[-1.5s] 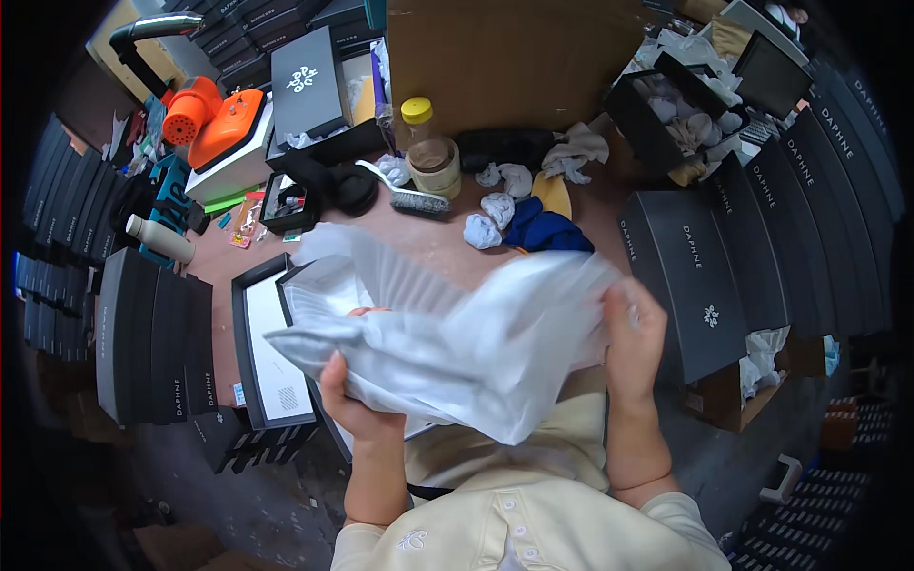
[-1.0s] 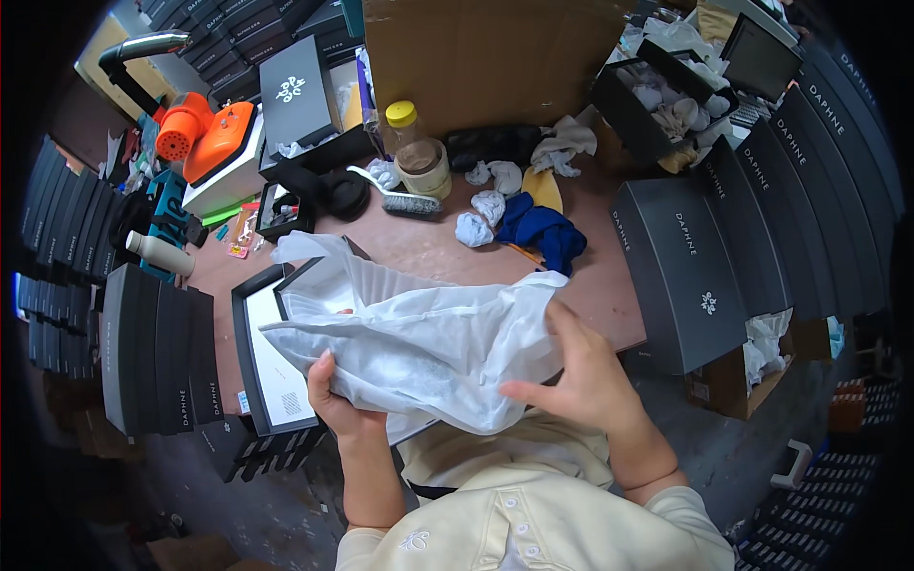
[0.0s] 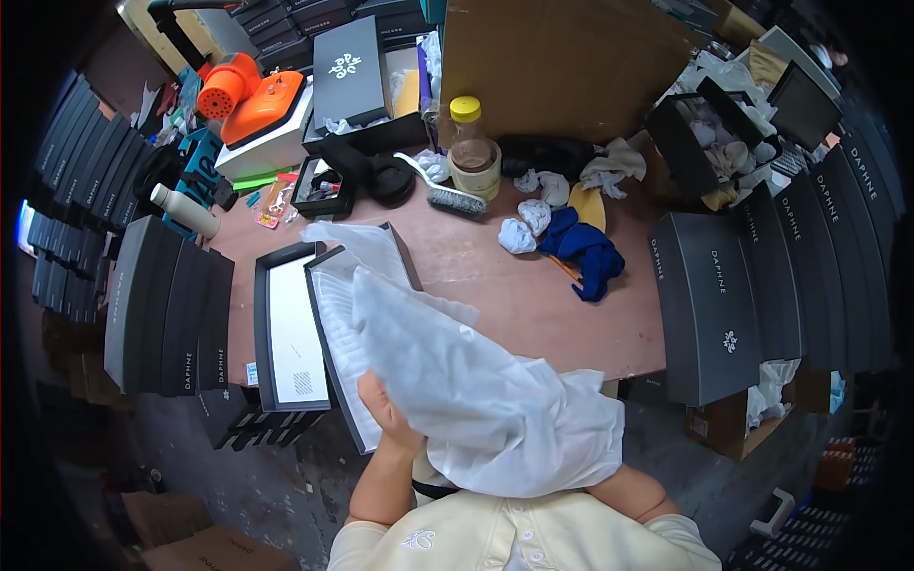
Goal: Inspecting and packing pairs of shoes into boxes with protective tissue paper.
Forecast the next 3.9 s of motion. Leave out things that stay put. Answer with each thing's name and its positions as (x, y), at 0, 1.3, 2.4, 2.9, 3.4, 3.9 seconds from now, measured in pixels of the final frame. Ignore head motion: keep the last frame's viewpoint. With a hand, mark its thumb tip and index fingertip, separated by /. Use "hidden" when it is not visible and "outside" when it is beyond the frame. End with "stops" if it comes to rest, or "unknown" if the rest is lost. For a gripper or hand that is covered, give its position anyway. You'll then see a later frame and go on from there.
black pointed slingback shoe: (450, 385) (536, 292) stops
black pointed slingback shoe: hidden hidden hidden (396, 315) (463, 308) (380, 289)
white fabric shoe bag: (478, 400) (370, 418) (293, 494) (281, 304) (339, 280) hidden
white fabric shoe bag: hidden hidden hidden (402, 327) (469, 323) (392, 294)
white ribbed foam sheet: (364, 271) (306, 259) (228, 351) (228, 351) (269, 319) (266, 344)
left hand: (381, 367)/(408, 336) (376, 406)/(341, 379) (265, 510)/(197, 521) (284, 315)/(275, 297) (351, 321)/(351, 298) (317, 316)/(340, 259)
right hand: (518, 419)/(516, 381) (360, 308)/(362, 295) (361, 352)/(353, 333) (408, 316)/(410, 294) (523, 360)/(513, 295) (499, 385)/(515, 332)

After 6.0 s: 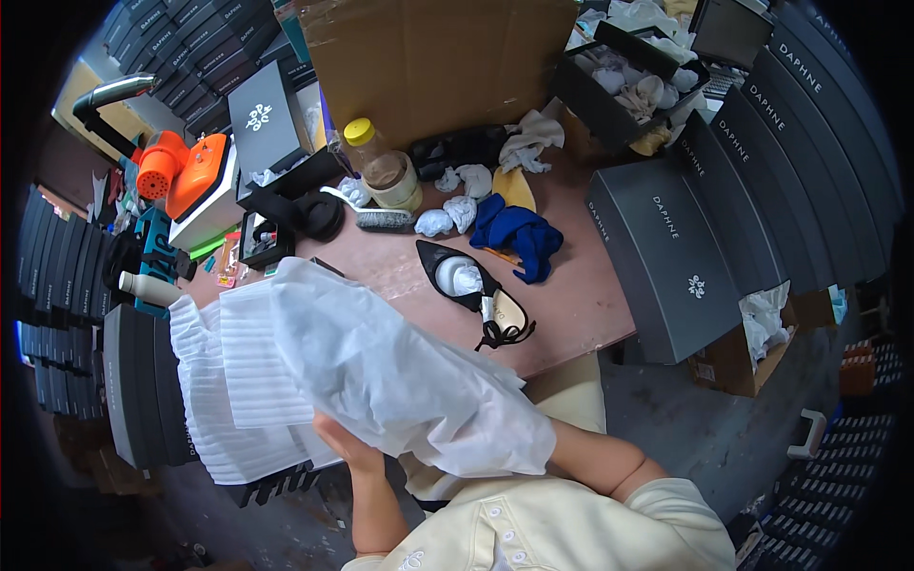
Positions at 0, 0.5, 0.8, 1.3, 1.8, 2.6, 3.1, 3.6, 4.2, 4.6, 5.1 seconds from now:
black pointed slingback shoe: (393, 378) (428, 340) (419, 334) (420, 350) (419, 343) (423, 351) (423, 345) (419, 345) (415, 339) (424, 331) (422, 331)
white fabric shoe bag: (407, 378) (236, 359) (295, 344) (297, 359) stops
crumpled white paper ball: hidden (427, 333) (417, 325) (411, 329) (419, 325) (421, 310) (422, 301) (385, 262) stops
white toe insert: hidden hidden hidden hidden hidden hidden (409, 327) (378, 296) (343, 258) (351, 252) (351, 252)
left hand: (318, 402)/(318, 363) (254, 399)/(242, 398) (339, 370)/(324, 364) (459, 382)/(443, 357) (463, 383)/(445, 352) (470, 378)/(451, 351) (474, 375)/(454, 351) (468, 377)/(452, 353) (472, 385)/(462, 365) (479, 381)/(471, 366) (480, 381)/(471, 365)
right hand: (435, 429)/(414, 404) (468, 420)/(456, 376) (438, 398)/(450, 370) (428, 325)/(420, 312) (430, 314)/(425, 300) (435, 326)/(435, 322) (435, 295)/(433, 288) (441, 329)/(441, 325) (417, 356)/(421, 323) (407, 358)/(436, 326) (398, 359)/(434, 328)

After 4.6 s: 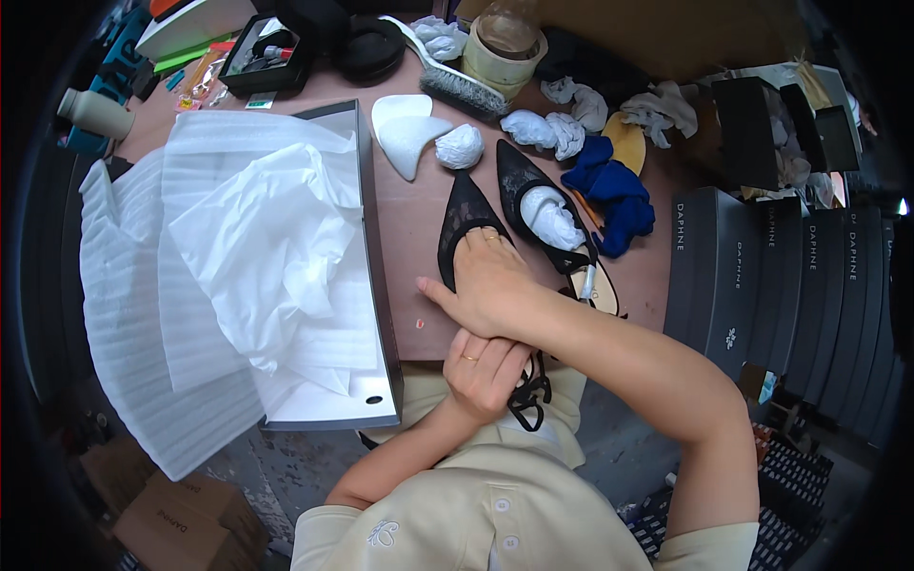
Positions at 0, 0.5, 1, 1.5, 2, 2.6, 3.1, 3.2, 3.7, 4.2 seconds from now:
black pointed slingback shoe: (557, 228) (557, 228) (557, 228) (553, 229) (544, 241) (539, 245) (546, 242) (540, 229) (533, 221) (534, 220)
crumpled white paper ball: (553, 220) (553, 220) (545, 208) (571, 169) hidden hidden (567, 181) stops
white toe insert: hidden hidden hidden (536, 209) (523, 215) (513, 169) (503, 125) (481, 129) stops
white curved toe shaper: hidden hidden hidden hidden hidden hidden (523, 108) (504, 119) stops
left hand: (525, 352)/(526, 333) (520, 349)/(521, 329) (622, 353)/(618, 262) (597, 315)/(580, 253) (561, 311)/(566, 264) (567, 303)/(565, 261) (580, 315)/(574, 272) (582, 324)/(572, 291) (579, 328)/(568, 300) (577, 313)/(568, 284)
right hand: (426, 285)/(467, 250) (417, 284)/(466, 252) (569, 233)/(555, 214) (571, 191)/(564, 150) (544, 216)/(543, 209) (535, 211)/(539, 209) (567, 219)/(564, 176) (529, 252)/(534, 217) (474, 250)/(523, 224) (466, 236)/(528, 208)

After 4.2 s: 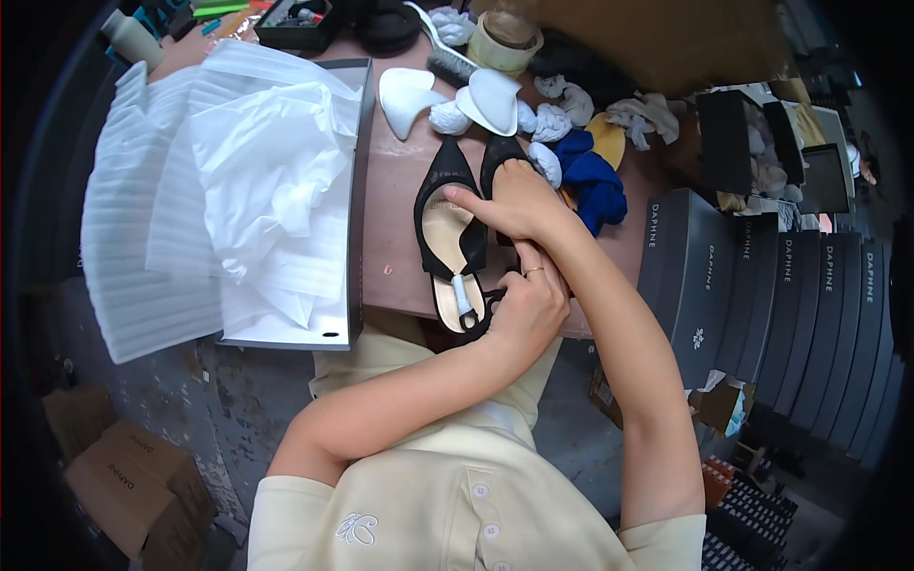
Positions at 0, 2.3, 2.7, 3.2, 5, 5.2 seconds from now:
black pointed slingback shoe: (510, 193) (527, 221) stops
white toe insert: (406, 83) (446, 213) (455, 209) (450, 207) hidden hidden
white curved toe shaper: (407, 108) (407, 108) (407, 108) (465, 79) (455, 204) (449, 204)
white curved toe shaper: (496, 100) (509, 95) (511, 191) (502, 184) hidden hidden
left hand: (542, 290)/(536, 260) (431, 255)/(435, 226) (435, 235)/(434, 215) (462, 135)/(474, 94) (513, 287)/(498, 246) (510, 283)/(496, 243)
right hand: (445, 199)/(508, 190) (522, 106)/(506, 84) (526, 198)/(527, 186) (519, 192)/(514, 184) (479, 191)/(461, 189) (476, 188)/(461, 182)

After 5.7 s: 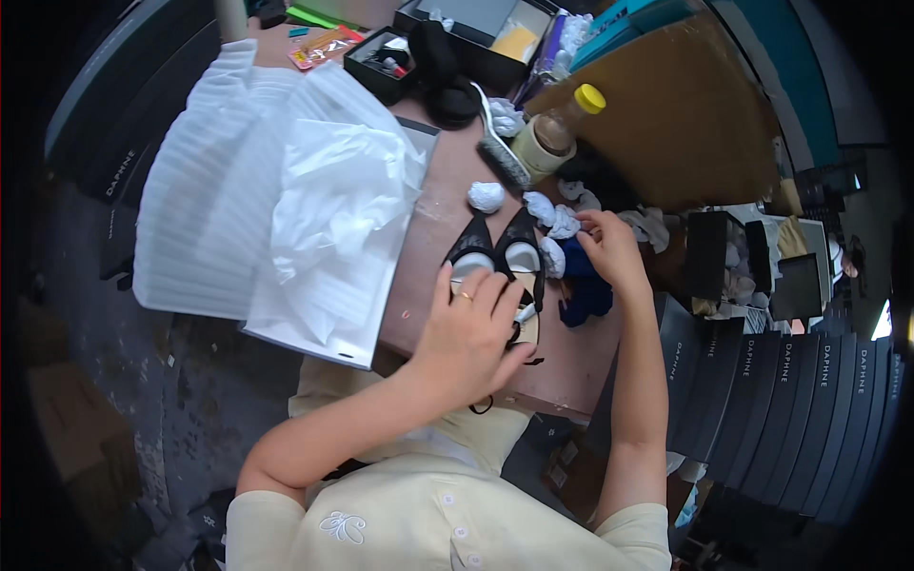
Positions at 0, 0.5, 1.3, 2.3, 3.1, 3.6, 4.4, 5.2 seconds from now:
black pointed slingback shoe: (523, 278) (523, 278) (529, 286) (536, 287) (519, 258) (525, 260) (540, 265) (540, 265)
crumpled white paper ball: (487, 197) (487, 197) (487, 197) (487, 197) (487, 197) (487, 197) (479, 193) (463, 274)
crumpled white paper ball: (553, 257) (553, 257) hidden hidden (546, 249) (507, 253) hidden (523, 256)
left hand: (523, 345)/(517, 287) (499, 263)/(500, 247) (499, 341)/(525, 306) (505, 351)/(525, 303) (528, 324)/(508, 281) (527, 331)/(506, 288) (523, 340)/(523, 280) (458, 369)/(481, 332)
right hand: (581, 235)/(580, 216) (520, 278)/(524, 274) (521, 255)/(522, 247) (520, 253)/(521, 219) (547, 264)/(552, 245) (508, 269)/(516, 257) (487, 205)/(478, 184) (464, 297)/(472, 278)

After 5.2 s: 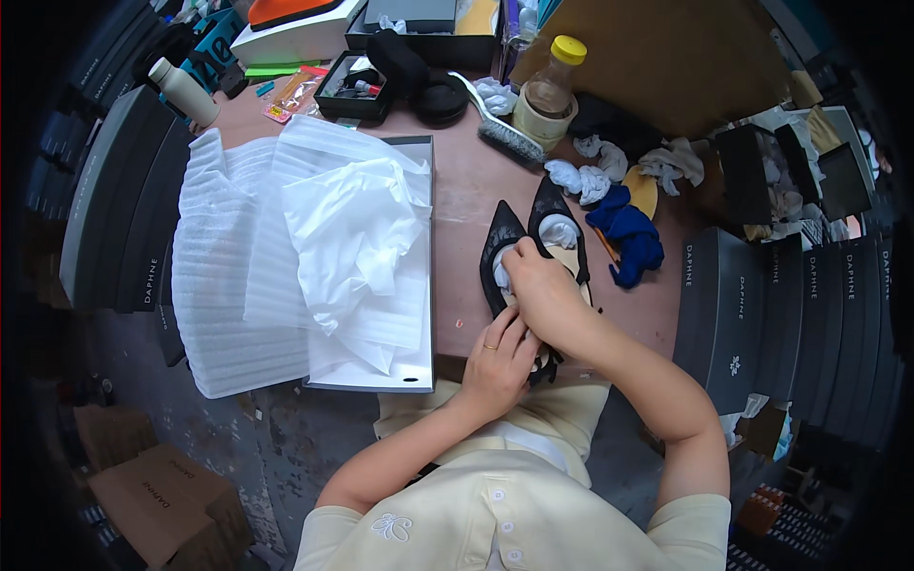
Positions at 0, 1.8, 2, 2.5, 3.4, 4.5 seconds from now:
black pointed slingback shoe: (560, 243) (658, 350) (650, 352) (670, 338) (573, 287) (609, 375)
black pointed slingback shoe: (507, 278) (526, 349) (534, 365) (544, 370) (519, 290) (551, 368)
white fabric shoe bag: (353, 240) (353, 240) (353, 240) (353, 240) (353, 240) (546, 185)
crumpled white paper ball: (560, 233) hidden hidden hidden (567, 266) hidden
left hand: (525, 362)/(536, 323) (551, 389)/(548, 419) (561, 397)/(548, 432) (556, 401)/(548, 439) (517, 318)/(523, 314) (408, 186)/(383, 123)
right hand: (513, 291)/(515, 270) (652, 428)/(645, 429) (647, 433)/(647, 438) (665, 404)/(666, 419) (603, 324)/(598, 298) (612, 309)/(592, 331)

